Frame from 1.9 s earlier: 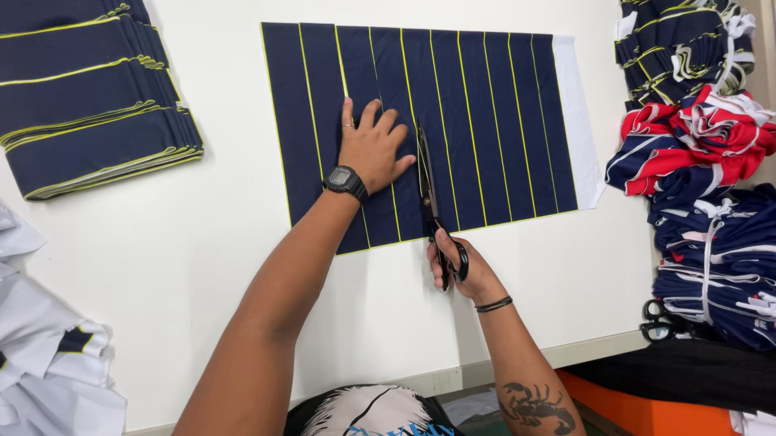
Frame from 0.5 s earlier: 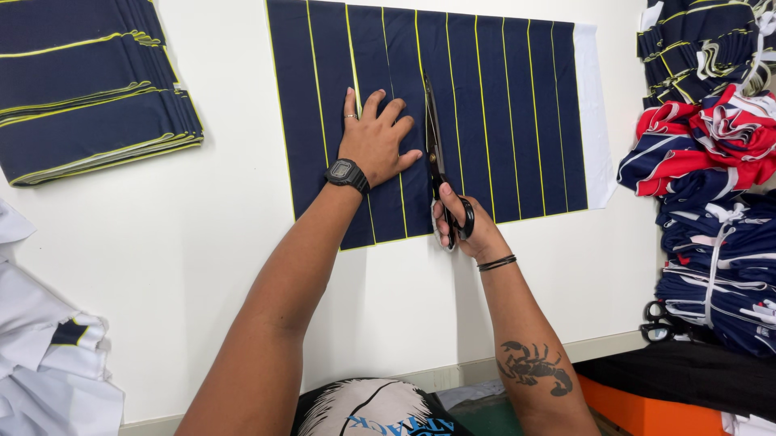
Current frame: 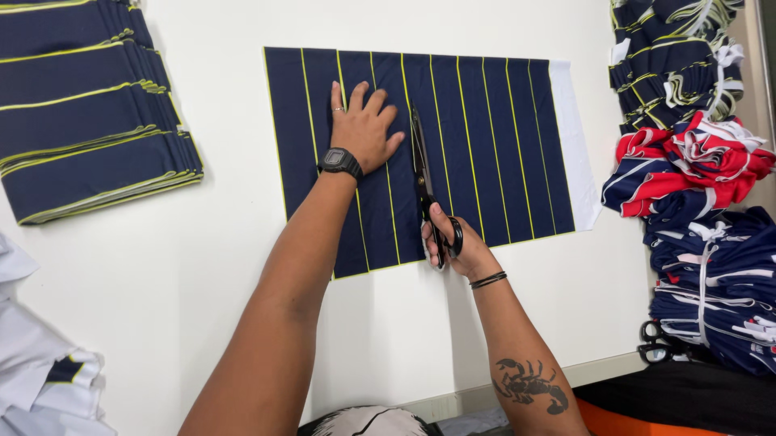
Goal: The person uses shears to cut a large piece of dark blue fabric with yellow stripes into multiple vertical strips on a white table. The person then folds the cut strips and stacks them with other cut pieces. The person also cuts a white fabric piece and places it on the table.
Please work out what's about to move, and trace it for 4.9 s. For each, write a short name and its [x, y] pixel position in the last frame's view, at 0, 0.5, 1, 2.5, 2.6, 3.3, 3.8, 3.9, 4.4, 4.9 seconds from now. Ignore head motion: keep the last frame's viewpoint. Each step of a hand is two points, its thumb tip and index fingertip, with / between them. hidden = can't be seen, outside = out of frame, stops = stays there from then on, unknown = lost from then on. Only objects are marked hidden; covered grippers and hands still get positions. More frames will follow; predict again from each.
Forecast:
large black-handled shears: [423, 189] [423, 175] [421, 158] [411, 133] [410, 125] [464, 194] hidden hidden hidden [488, 345]
left hand: [400, 138]/[391, 112] [399, 138]/[391, 114] [398, 139]/[390, 114] [394, 108]/[386, 79] [394, 107]/[386, 78] [396, 85]/[386, 50] [407, 205]/[398, 170] [399, 217]/[392, 189] [442, 269]/[446, 255] [436, 244]/[439, 238]
right hand: [435, 202]/[425, 236] [430, 187]/[426, 219] [430, 166]/[423, 202] [419, 142]/[414, 180] [421, 137]/[414, 176] [427, 210]/[436, 232] unknown

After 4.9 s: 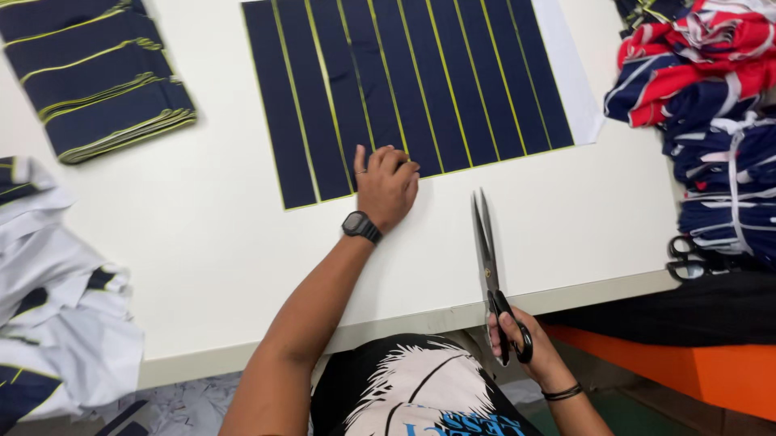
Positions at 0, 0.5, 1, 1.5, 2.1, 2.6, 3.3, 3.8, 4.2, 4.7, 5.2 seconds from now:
large black-handled shears: [490, 276] [464, 255] [449, 239] [449, 238] [442, 225] [440, 220] [435, 206] [432, 186] [429, 186] [424, 168] [418, 149]
left hand: [414, 178]/[416, 170] [409, 183]/[406, 178] [406, 189]/[403, 180] [408, 189]/[404, 181] [408, 190]/[404, 185] [408, 189]/[404, 184] [410, 185]/[403, 183] [405, 151]/[395, 130] stops
right hand: [503, 313]/[489, 324] [476, 289]/[472, 305] [459, 275]/[456, 290] [456, 270]/[458, 290] [454, 256]/[451, 277] [446, 254]/[450, 273] [440, 231]/[443, 252] [440, 212]/[439, 236] [435, 208]/[436, 233] [426, 195]/[434, 215] [425, 167]/[427, 195]

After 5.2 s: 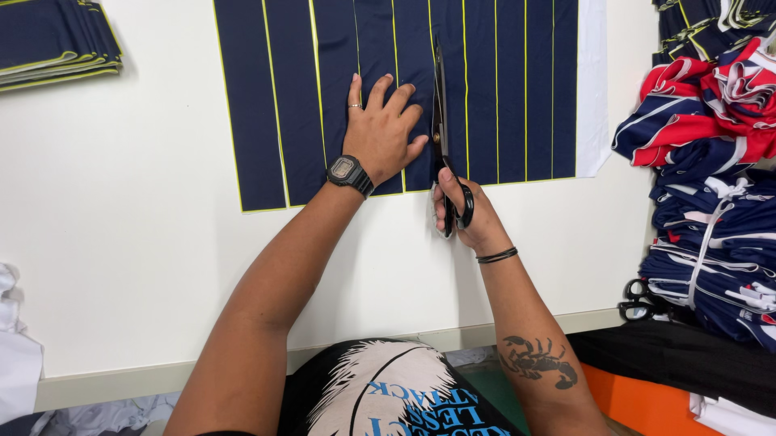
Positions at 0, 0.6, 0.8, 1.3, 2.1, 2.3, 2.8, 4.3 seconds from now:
large black-handled shears: [440, 143] [440, 125] [439, 121] [437, 101] [437, 75] [434, 72] [434, 44] [464, 170]
left hand: [421, 140]/[415, 114] [418, 84]/[413, 52] [417, 88]/[411, 53] [417, 85]/[409, 53] [415, 42]/[405, 8] [416, 42]/[407, 7] [416, 38]/[406, 5] outside
right hand: [444, 167]/[437, 196] [448, 149]/[439, 182] [447, 144]/[440, 177] [448, 120]/[438, 158] [444, 92]/[436, 132] [442, 90]/[437, 129] [446, 59]/[435, 103] [469, 227]/[452, 232]

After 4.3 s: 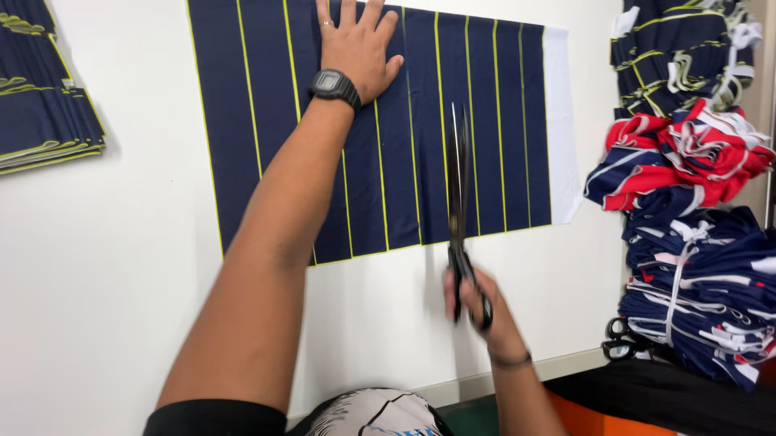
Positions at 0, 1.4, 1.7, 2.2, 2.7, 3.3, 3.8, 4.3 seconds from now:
large black-handled shears: [456, 228] [456, 304] [454, 304] [454, 282] [454, 276] [454, 263] [451, 244] [457, 229]
left hand: [402, 53]/[392, 6] [416, 244]/[417, 234] [417, 244]/[417, 235] [418, 245]/[417, 235] [419, 246]/[418, 237] [418, 247]/[416, 240] [418, 250]/[416, 241] [435, 203]/[429, 171]
right hand: [465, 286]/[446, 287] [464, 347]/[455, 357] [453, 347]/[455, 363] [462, 326]/[450, 336] [462, 317]/[448, 329] [460, 299]/[452, 316] [449, 282]/[452, 300] [464, 257]/[454, 279]

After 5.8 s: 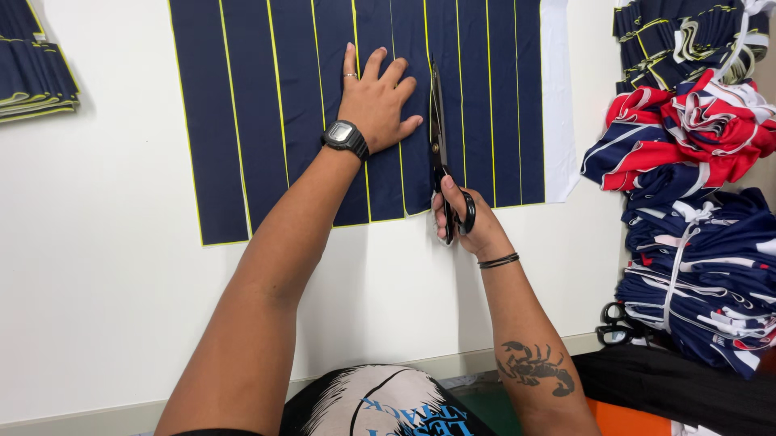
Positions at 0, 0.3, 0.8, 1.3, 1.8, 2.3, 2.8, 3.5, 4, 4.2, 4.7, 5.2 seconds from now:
large black-handled shears: [438, 154] [437, 147] [440, 137] [435, 125] [436, 101] [437, 89] [431, 79] [431, 55] [431, 47] [460, 113] [477, 312] [456, 271]
left hand: [418, 118]/[411, 82] [416, 117]/[408, 81] [417, 115]/[409, 78] [415, 116]/[409, 78] [417, 73]/[409, 40] [416, 73]/[408, 41] [415, 69]/[406, 41] [414, 28]/outside [415, 23]/outside [412, 24]/outside [422, 225]/[424, 197] [425, 212]/[425, 200]
right hand: [448, 174]/[437, 206] [448, 166]/[438, 199] [452, 156]/[440, 190] [434, 150]/[437, 177] [446, 117]/[435, 154] [448, 105]/[437, 143] [430, 99]/[433, 132] [437, 71]/[433, 111] [434, 71]/[433, 106] [469, 155]/[450, 176] [481, 349]/[461, 355] [461, 306]/[452, 321]

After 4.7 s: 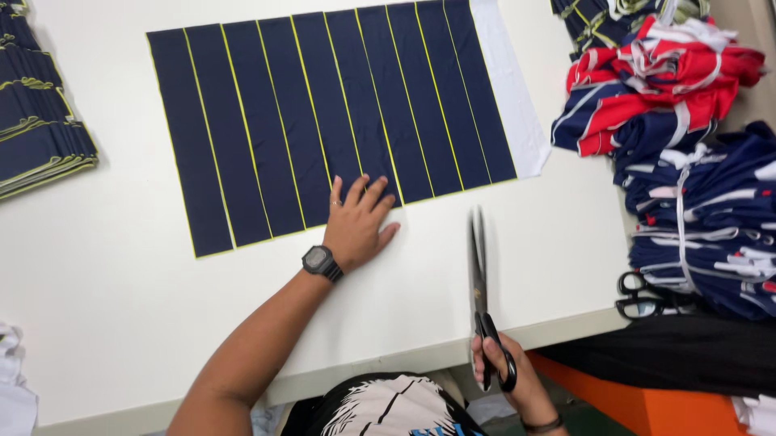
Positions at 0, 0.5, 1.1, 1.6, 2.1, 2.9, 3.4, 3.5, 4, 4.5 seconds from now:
large black-handled shears: [479, 299] [444, 262] [439, 255] [436, 255] [431, 233] [424, 219] [422, 207] [423, 207] [418, 192] [417, 186]
right hand: [489, 335]/[474, 347] [454, 295]/[454, 313] [449, 290]/[450, 307] [442, 291]/[450, 311] [442, 264]/[442, 285] [435, 245]/[434, 269] [434, 235]/[434, 261] [431, 236]/[436, 259] [432, 215]/[430, 243] [421, 212]/[432, 236]

